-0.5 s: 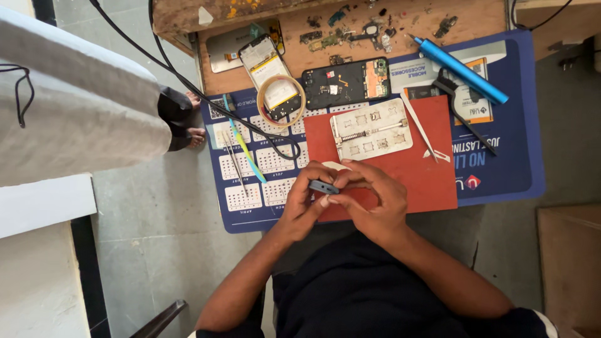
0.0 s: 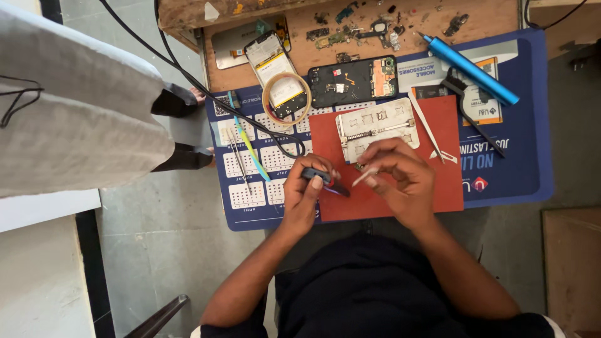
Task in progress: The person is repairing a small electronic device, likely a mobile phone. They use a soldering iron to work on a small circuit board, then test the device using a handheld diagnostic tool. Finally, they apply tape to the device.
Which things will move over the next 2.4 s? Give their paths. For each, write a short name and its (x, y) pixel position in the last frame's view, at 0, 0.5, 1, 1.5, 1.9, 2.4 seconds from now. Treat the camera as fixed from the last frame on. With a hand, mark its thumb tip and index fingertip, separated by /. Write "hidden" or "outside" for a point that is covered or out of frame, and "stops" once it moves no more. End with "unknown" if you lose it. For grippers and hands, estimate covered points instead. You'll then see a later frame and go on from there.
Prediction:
small white strip of tape: (365, 176) (345, 186) (353, 185) stops
left hand: (321, 177)/(323, 172) (322, 175)/(325, 170) (331, 175)/(334, 171) (335, 174)/(338, 171) (333, 173)/(336, 171) (337, 182)/(332, 174)
right hand: (365, 178)/(366, 167) (342, 189)/(345, 184) (351, 191)/(355, 184) (347, 184)/(352, 179) (345, 185)/(348, 181) (343, 186)/(346, 182)

